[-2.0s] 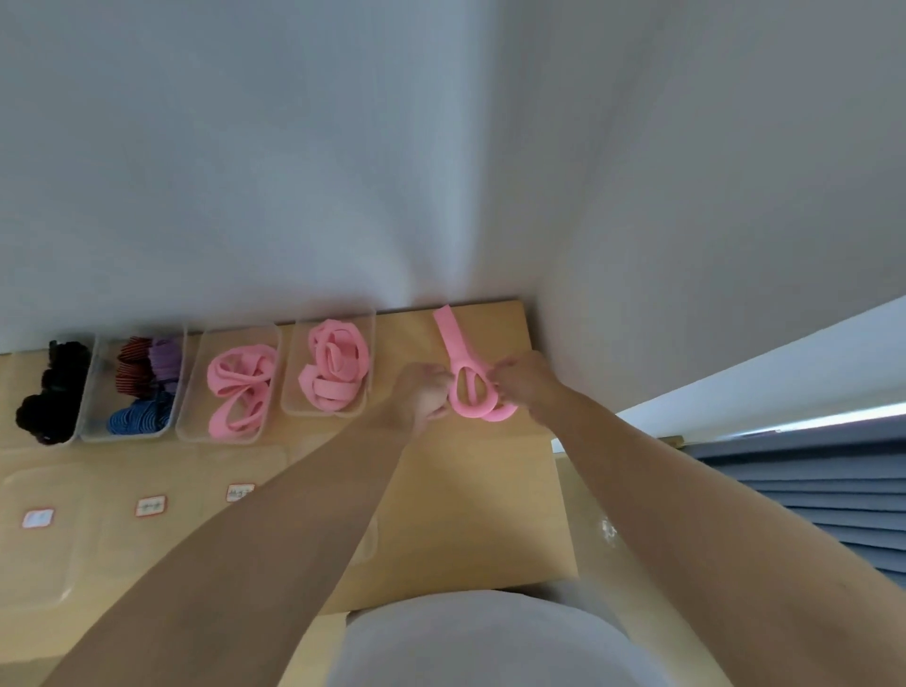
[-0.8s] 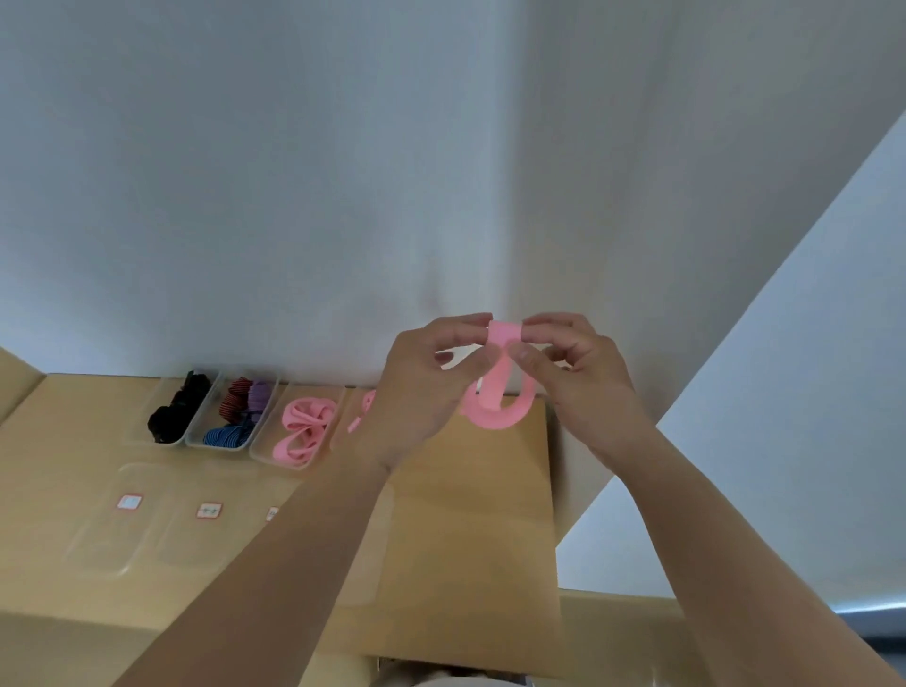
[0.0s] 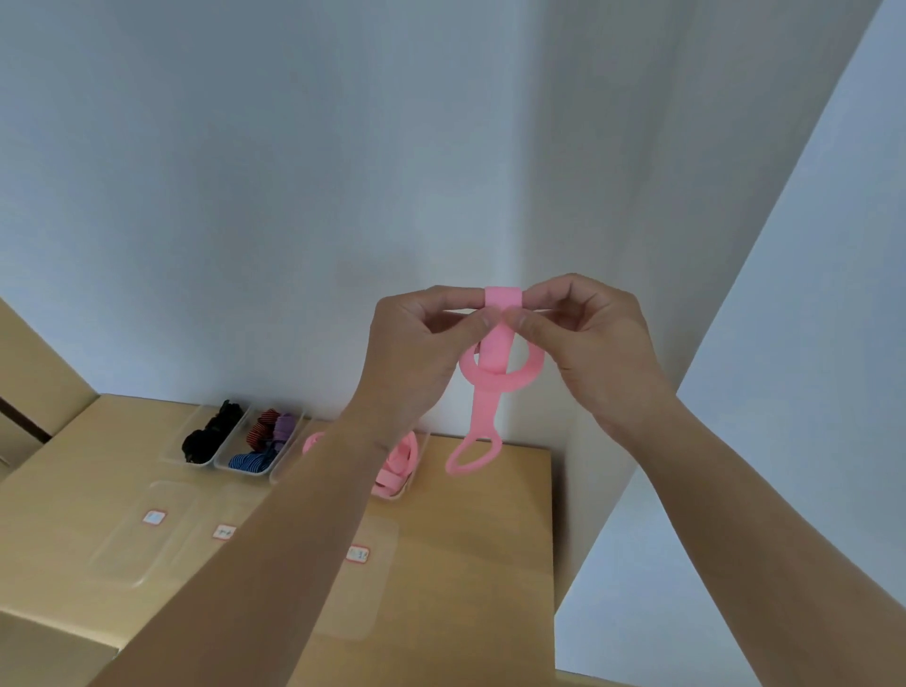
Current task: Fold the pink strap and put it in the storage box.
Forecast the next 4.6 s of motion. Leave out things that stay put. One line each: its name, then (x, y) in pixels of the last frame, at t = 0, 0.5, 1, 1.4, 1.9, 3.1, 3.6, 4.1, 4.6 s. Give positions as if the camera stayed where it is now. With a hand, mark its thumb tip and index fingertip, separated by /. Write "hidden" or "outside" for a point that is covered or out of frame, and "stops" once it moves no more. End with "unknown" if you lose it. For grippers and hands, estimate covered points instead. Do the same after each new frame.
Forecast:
pink strap with loop handles: (495, 361) (513, 375) (499, 362) (496, 366) (500, 361) (488, 364) (478, 367) (485, 372) (500, 374)
left hand: (488, 315)/(491, 297) (495, 313)/(500, 296) (487, 313)/(474, 287) (509, 381)/(509, 351) (498, 369)/(503, 371) (486, 369)/(499, 317) (475, 391)/(481, 327) (494, 415)/(500, 350) (496, 426)/(520, 394)
right hand: (513, 315)/(520, 310) (519, 306)/(528, 305) (508, 308)/(504, 289) (515, 293)/(508, 289) (523, 288)/(512, 283) (532, 358)/(495, 356) (499, 407)/(497, 394) (524, 349)/(518, 327) (534, 324)/(518, 308)

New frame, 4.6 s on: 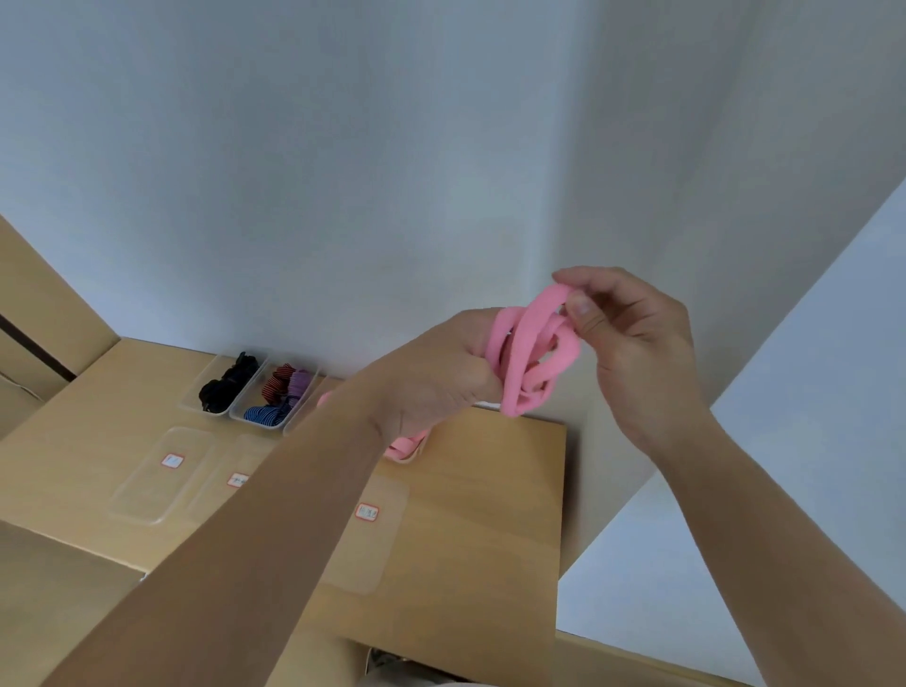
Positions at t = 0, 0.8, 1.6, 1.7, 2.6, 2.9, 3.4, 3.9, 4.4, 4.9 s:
pink strap with loop handles: (532, 350) (444, 349) (345, 332) (330, 328) (339, 397) (344, 393) (351, 402) (354, 406) (356, 406) (344, 404)
left hand: (524, 407)/(554, 374) (432, 397)/(451, 368) (328, 359)/(357, 332) (309, 336)/(334, 318) (324, 379)/(333, 383) (335, 372)/(338, 370) (332, 401)/(341, 393) (333, 415)/(344, 398) (336, 420)/(351, 392) (331, 401)/(341, 397)
right hand: (575, 296)/(560, 277) (461, 309)/(448, 289) (337, 316)/(336, 311) (322, 310)/(323, 306) (333, 389)/(335, 386) (343, 385)/(346, 379) (343, 391)/(345, 394) (315, 417)/(348, 398) (321, 426)/(351, 398) (348, 404)/(343, 403)

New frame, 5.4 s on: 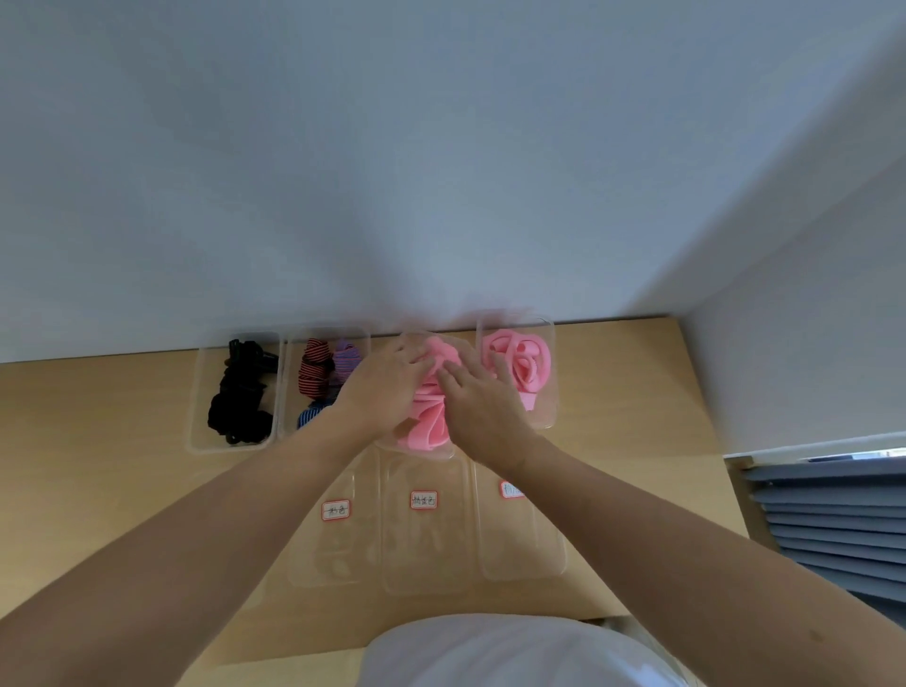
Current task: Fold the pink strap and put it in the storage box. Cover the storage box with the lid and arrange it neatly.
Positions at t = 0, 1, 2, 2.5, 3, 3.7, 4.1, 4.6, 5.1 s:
clear box of pink bands: (518, 368) (518, 368) (518, 368) (518, 368) (518, 368) (518, 368) (538, 391) (561, 418) (566, 424)
clear lid with label: (520, 514) (520, 514) (520, 514) (520, 514) (552, 511) (544, 397) (572, 363) (575, 388) (578, 408)
left hand: (420, 408)/(431, 372) (435, 394)/(430, 345) (520, 577)/(505, 572) (499, 563)/(498, 561) (514, 550)/(520, 576) (505, 413)/(502, 440) unknown
right hand: (459, 400)/(449, 378) (474, 383)/(468, 336) (601, 580)/(593, 579) (566, 539)/(561, 539) (579, 537)/(580, 551) (595, 408)/(583, 407) (621, 365)/(609, 367) (626, 388)/(610, 364) (619, 394)/(616, 377)

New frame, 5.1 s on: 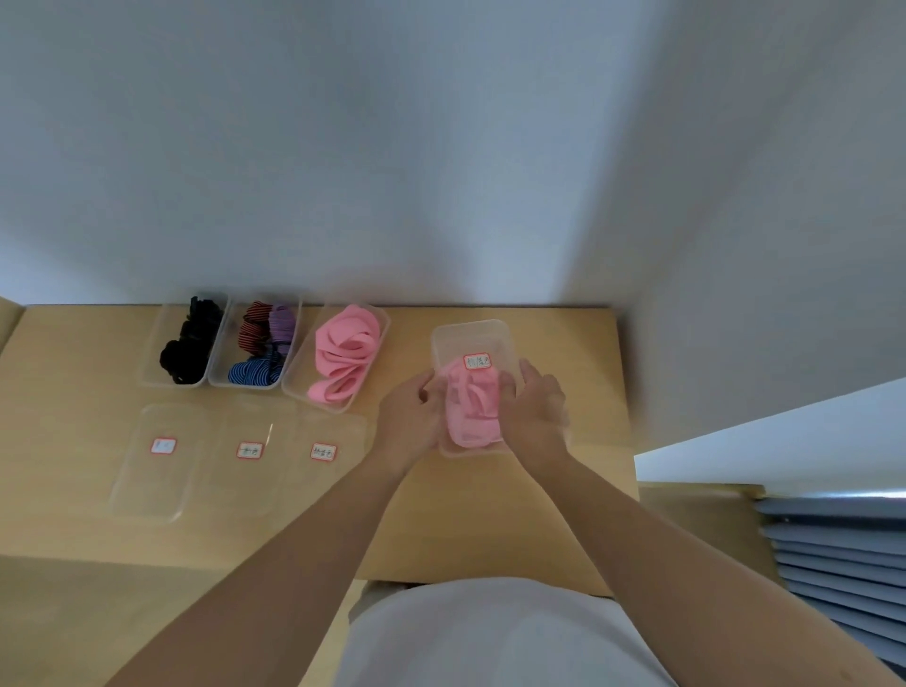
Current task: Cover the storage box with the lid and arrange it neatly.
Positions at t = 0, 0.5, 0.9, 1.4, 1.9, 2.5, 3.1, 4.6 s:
clear lid with label: (477, 382) (477, 383) (478, 384) (481, 394) stops
left hand: (446, 374)/(452, 381) (446, 379)/(447, 372) (448, 377)/(461, 379) (459, 398)/(454, 353) (467, 377)/(447, 385) (470, 391)/(435, 348) (501, 410)/(440, 350) (513, 445)/(457, 362)
right hand: (511, 370)/(522, 357) (487, 361)/(502, 354) (477, 359)/(504, 341) (470, 384)/(509, 354) (474, 394)/(504, 354) (478, 393)/(496, 344) (524, 382)/(520, 368) (486, 397)/(478, 359)

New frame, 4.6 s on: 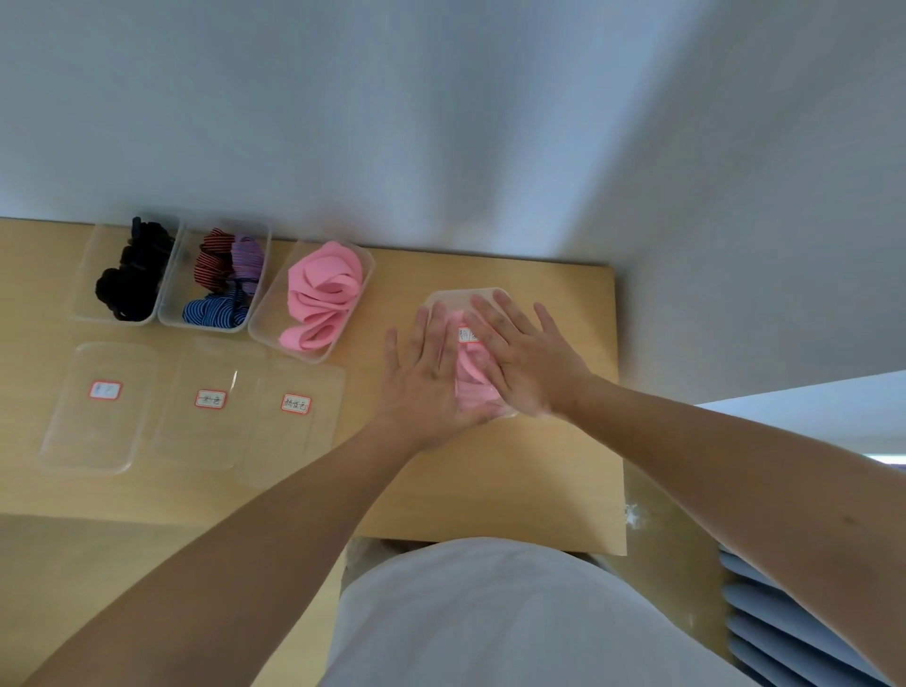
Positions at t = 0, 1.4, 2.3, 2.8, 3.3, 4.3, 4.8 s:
clear box of pink bands: (474, 358) (452, 300) (459, 295) stops
clear box of pink straps: (314, 299) (314, 299) (314, 299) (314, 299) (314, 299) (335, 309) (345, 314)
clear lid with label: (473, 351) (453, 291) (459, 287) stops
clear lid with label: (290, 422) (290, 422) (290, 422) (292, 431) (325, 420) (342, 342) (350, 306)
left hand: (507, 405)/(450, 314) (480, 339)/(443, 267) (238, 363)/(257, 410) (253, 400)/(260, 414) (248, 427)/(258, 422) unknown
right hand: (480, 354)/(472, 312) (465, 323)/(458, 260) (349, 393)/(344, 403) (304, 424)/(331, 424) (320, 425)/(347, 410) unknown

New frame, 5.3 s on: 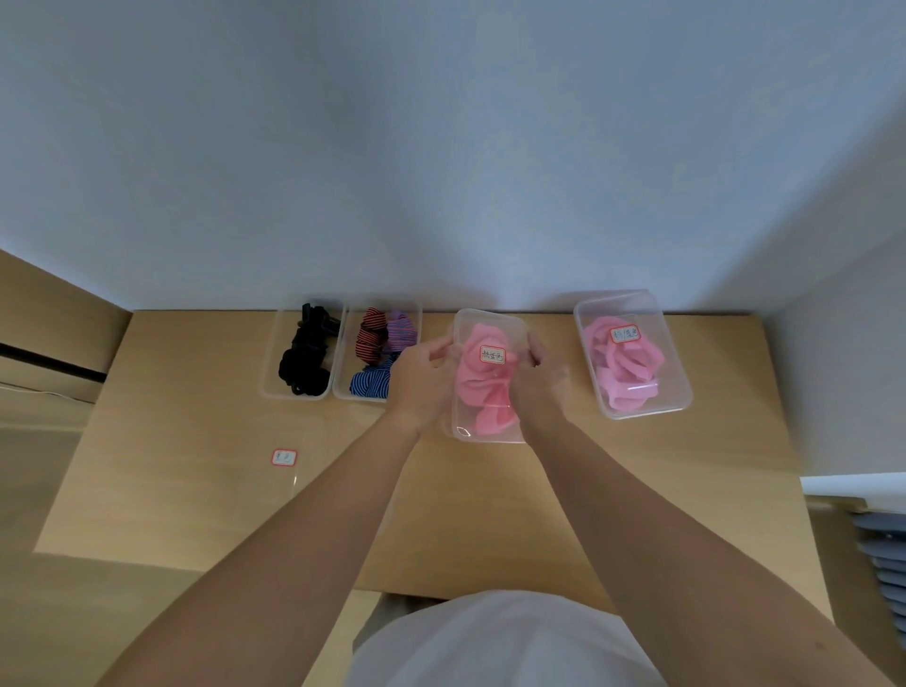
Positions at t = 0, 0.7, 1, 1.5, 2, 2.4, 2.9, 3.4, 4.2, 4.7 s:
left hand: (460, 345)/(450, 334) (448, 349)/(448, 335) (449, 347)/(458, 348) (444, 338)/(447, 317) (449, 358)/(447, 317) (478, 390)/(444, 353) (502, 403)/(453, 350) (485, 428)/(466, 342) (490, 436)/(470, 337) (480, 411)/(458, 359)
right hand: (525, 356)/(528, 331) (495, 350)/(524, 337) (490, 349)/(511, 323) (479, 348)/(510, 319) (477, 359)/(511, 327) (490, 361)/(506, 332) (494, 425)/(500, 356) (491, 436)/(495, 351) (491, 445)/(492, 348) (485, 392)/(499, 342)

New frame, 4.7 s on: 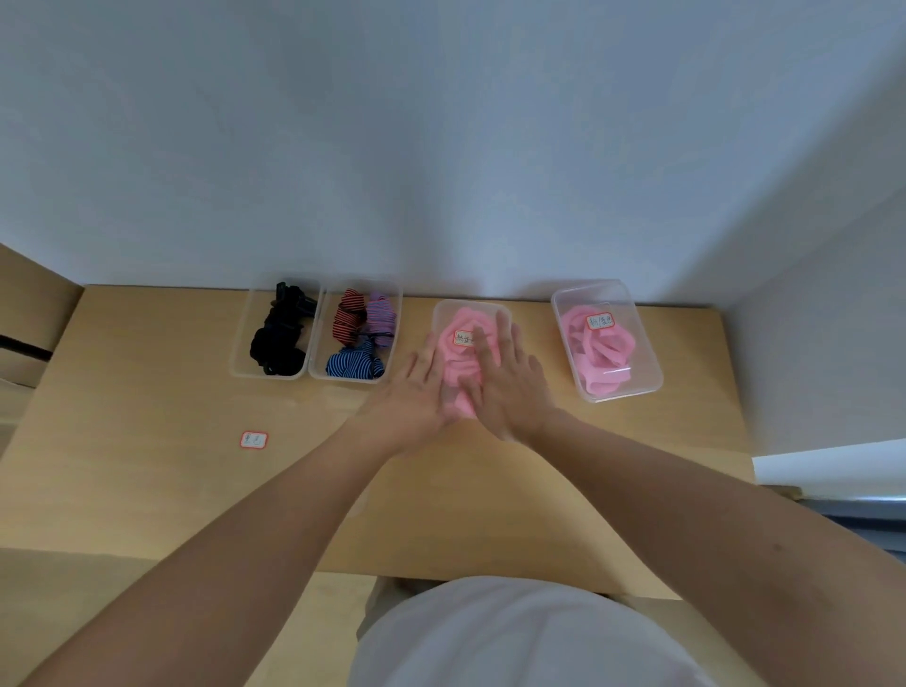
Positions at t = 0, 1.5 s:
left hand: (459, 392)/(438, 342) (310, 398)/(324, 433)
right hand: (464, 374)/(479, 325) (420, 408)/(414, 423)

